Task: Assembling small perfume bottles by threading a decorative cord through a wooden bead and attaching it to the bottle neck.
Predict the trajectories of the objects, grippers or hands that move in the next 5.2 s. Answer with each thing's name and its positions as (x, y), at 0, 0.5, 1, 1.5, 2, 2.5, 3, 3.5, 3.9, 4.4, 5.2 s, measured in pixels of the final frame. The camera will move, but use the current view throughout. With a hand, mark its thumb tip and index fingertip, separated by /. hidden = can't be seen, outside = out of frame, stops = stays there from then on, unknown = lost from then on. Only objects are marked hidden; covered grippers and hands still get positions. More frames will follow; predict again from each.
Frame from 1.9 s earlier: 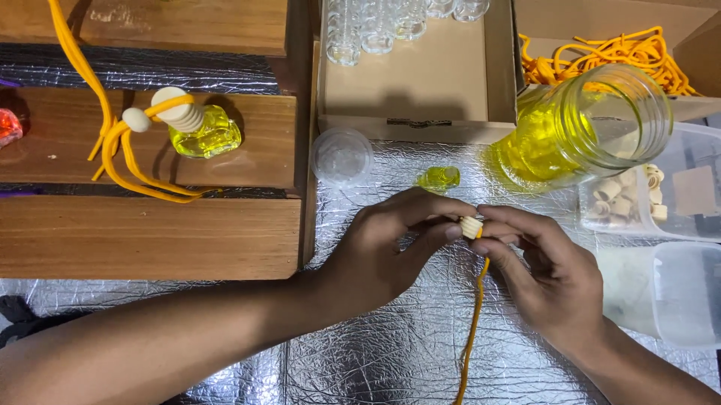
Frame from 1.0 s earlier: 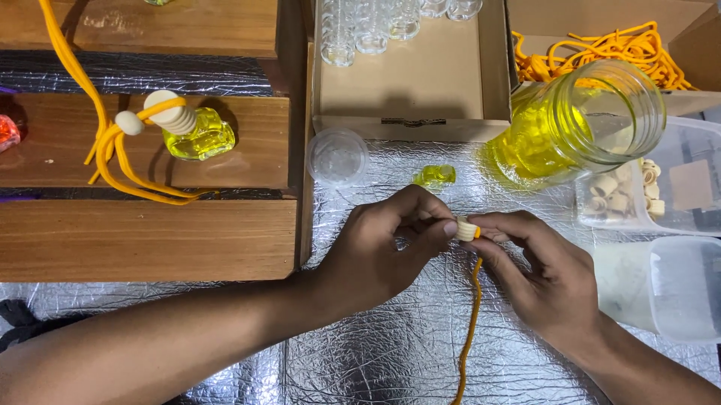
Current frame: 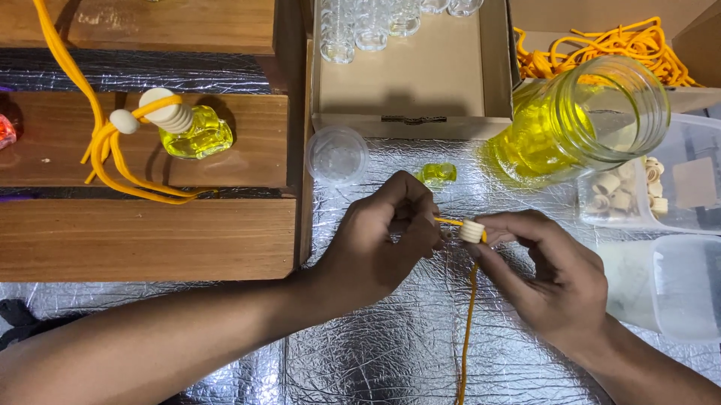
ribbed wooden bottle cap: (472, 232) (472, 229) (476, 225) (480, 230) (494, 220) (501, 217) (493, 222) (502, 217) (493, 228) (498, 224) (488, 228)
orange cord: (470, 309) (477, 309) (483, 305) (490, 300) (503, 299) (507, 294) (504, 293) (512, 294) (508, 296) (509, 289) (498, 288)
left hand: (434, 219)/(430, 220) (445, 215)/(443, 214) (459, 229)/(464, 223) (456, 238)/(467, 226) (446, 258)/(481, 212) (463, 240)/(490, 207) (458, 243)/(483, 213) (443, 281)/(490, 209) (470, 248)/(485, 220) (451, 266)/(487, 216) (465, 245)/(480, 223)
right hand: (476, 253)/(486, 217) (478, 250)/(487, 213) (480, 245)/(490, 209) (481, 245)/(489, 217) (494, 234)/(503, 208) (497, 233)/(509, 207) (491, 236)/(503, 209) (499, 230)/(514, 207) (491, 244)/(506, 213) (496, 238)/(511, 209) (491, 243)/(500, 215)

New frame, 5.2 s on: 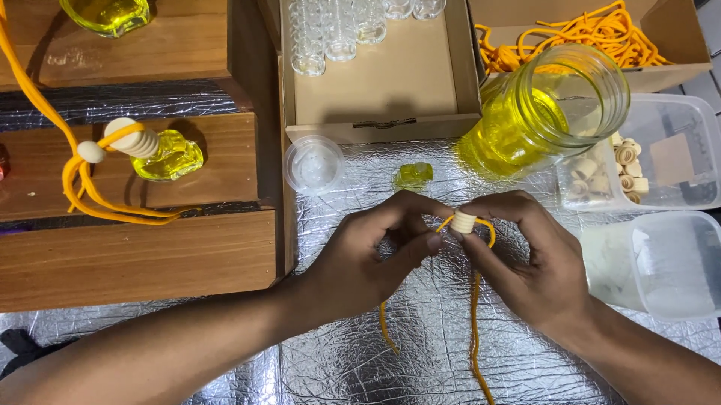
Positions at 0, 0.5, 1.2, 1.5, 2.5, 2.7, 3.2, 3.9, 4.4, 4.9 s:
ribbed wooden bottle cap: (463, 223) (471, 216) (483, 208) (484, 207) (457, 240) (441, 271) (498, 203) (488, 196) (482, 202) (484, 202)
orange cord: (475, 281) (471, 271) (483, 270) (480, 268) (469, 299) (451, 305) (470, 239) (483, 272) (481, 283) (483, 287)
left hand: (438, 241)/(452, 219) (434, 249)/(458, 209) (430, 256)/(468, 198) (429, 260)/(467, 197) (439, 248)/(437, 222) (429, 244)/(460, 213) (443, 258)/(452, 266) (465, 384)/(466, 384) outside outside
right hand: (467, 237)/(473, 209) (470, 229)/(482, 204) (483, 222)/(499, 196) (485, 221)/(502, 192) (451, 257)/(460, 229) (445, 287)/(449, 255) (503, 210)/(518, 191) (498, 196)/(499, 184) (490, 201)/(493, 195) (491, 201)/(496, 191)

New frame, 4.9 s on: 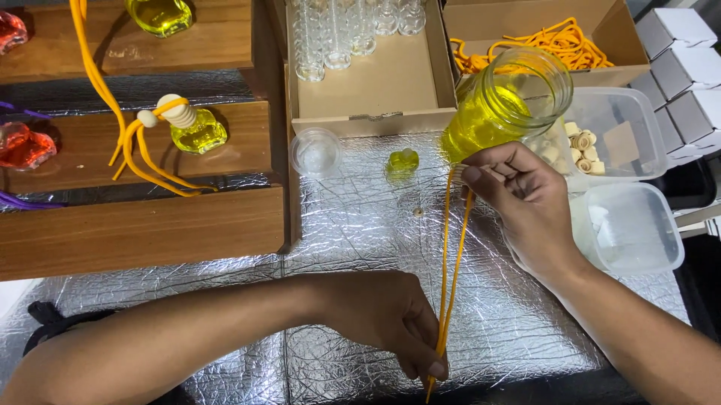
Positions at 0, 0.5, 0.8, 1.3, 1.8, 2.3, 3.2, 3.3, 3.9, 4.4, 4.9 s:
ribbed wooden bottle cap: (461, 175) (462, 180) (456, 186) (455, 179) (448, 181) (447, 193) (437, 203) (437, 202) (439, 200) (438, 201) (438, 215)
orange cord: (462, 242) (460, 244) (457, 246) (455, 248) (452, 250) (466, 245) (464, 247) (464, 247) (467, 248) (465, 246) (442, 243)
left hand: (444, 374)/(433, 379) (434, 389)/(424, 394) (433, 400)/outside (439, 390)/(406, 401) (443, 386)/(419, 401) (440, 234)/(416, 242) (421, 216)/(427, 197) (420, 216)/(428, 197) (420, 217)/(432, 196) (411, 205)/(422, 187) (418, 211)/(456, 222)
right hand: (467, 174)/(470, 166) (467, 181)/(469, 174) (463, 185)/(463, 184) (464, 180)/(463, 174) (456, 181)/(453, 179) (454, 195)/(451, 191) (443, 203)/(439, 196) (444, 203)/(441, 197) (446, 200)/(445, 196) (447, 203)/(445, 195) (453, 220)/(450, 203)

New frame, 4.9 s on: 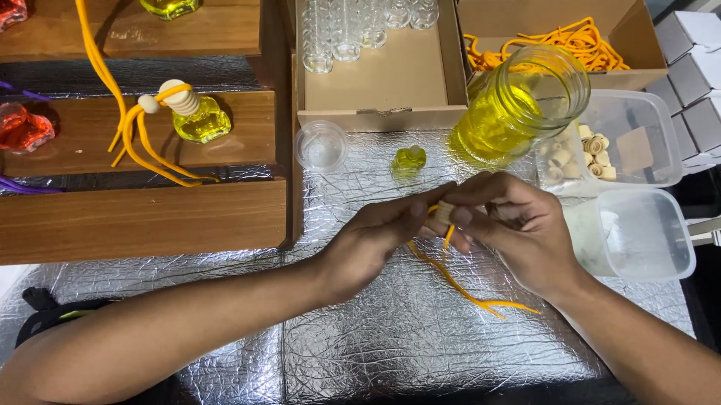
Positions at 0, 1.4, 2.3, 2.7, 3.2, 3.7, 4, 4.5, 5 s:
ribbed wooden bottle cap: (444, 213) (480, 163) (480, 161) (479, 162) (442, 196) (442, 193) (442, 193) (435, 211) (472, 170)
orange cord: (447, 241) (471, 237) (469, 237) (469, 237) (458, 248) (460, 249) (461, 249) (450, 256) (450, 228)
left hand: (425, 207)/(463, 221) (447, 353)/(450, 357) (441, 352)/(445, 353) (442, 352)/(441, 355) (425, 209)/(421, 187) (426, 209)/(434, 187) (426, 209)/(435, 187) (414, 198)/(439, 178) (441, 249)/(456, 260)
right hand: (459, 218)/(456, 201) (492, 166)/(493, 157) (492, 165)/(492, 154) (492, 165)/(490, 155) (451, 197)/(446, 187) (452, 194)/(446, 183) (452, 194)/(448, 182) (447, 213)/(444, 197) (486, 179)/(486, 165)

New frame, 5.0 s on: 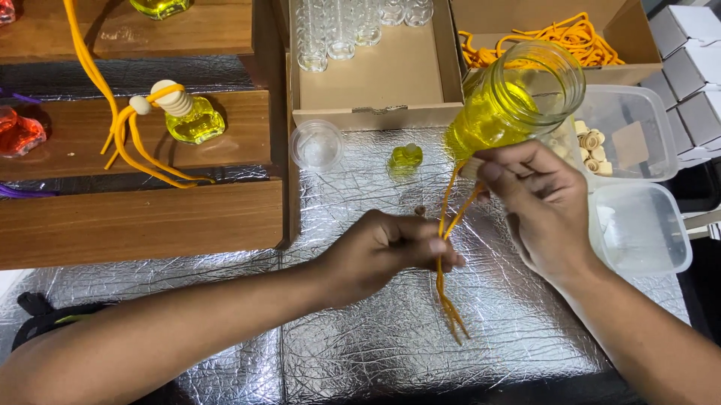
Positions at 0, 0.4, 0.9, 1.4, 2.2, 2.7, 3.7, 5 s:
ribbed wooden bottle cap: (472, 169) (486, 157) (475, 162) (462, 176) (454, 187) (459, 180) (447, 186) (445, 191)
orange cord: (451, 227) (473, 239) (469, 239) (474, 246) (471, 242) (474, 242) (469, 243) (457, 246)
small glass bottle of yellow perfume: (406, 156) (406, 156) (406, 156) (406, 156) (406, 156) (398, 159) (431, 209) (429, 204)
left hand: (442, 248)/(457, 259) (453, 333)/(460, 332) (451, 354)/(440, 361) (451, 265)/(454, 246) (390, 178)/(402, 162) (405, 184)/(413, 160) (432, 220)/(432, 179) (437, 227)/(426, 181)
right hand: (486, 177)/(485, 163) (502, 160)/(500, 146) (489, 167)/(490, 151) (474, 184)/(473, 178) (468, 185)/(460, 187) (473, 182)/(468, 175) (458, 194)/(456, 172) (455, 198)/(459, 177)

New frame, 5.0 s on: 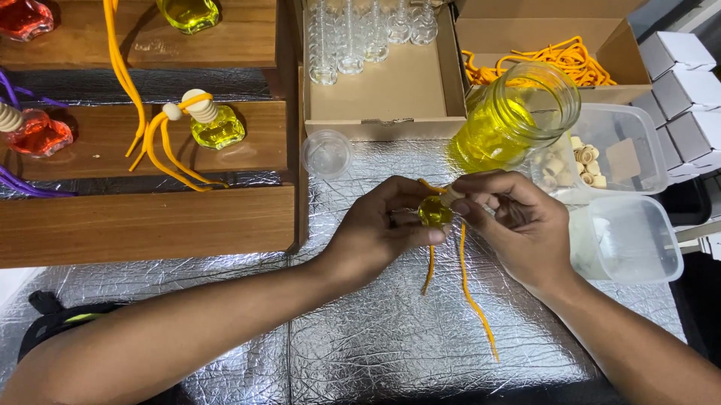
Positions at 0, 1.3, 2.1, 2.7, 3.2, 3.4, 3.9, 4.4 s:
left hand: (443, 233)/(432, 190) (441, 226)/(429, 197) (442, 221)/(438, 203) (422, 202)/(433, 192) (436, 222)/(434, 192) (443, 234)/(435, 199) (430, 208)/(435, 191) (429, 212)/(431, 198)

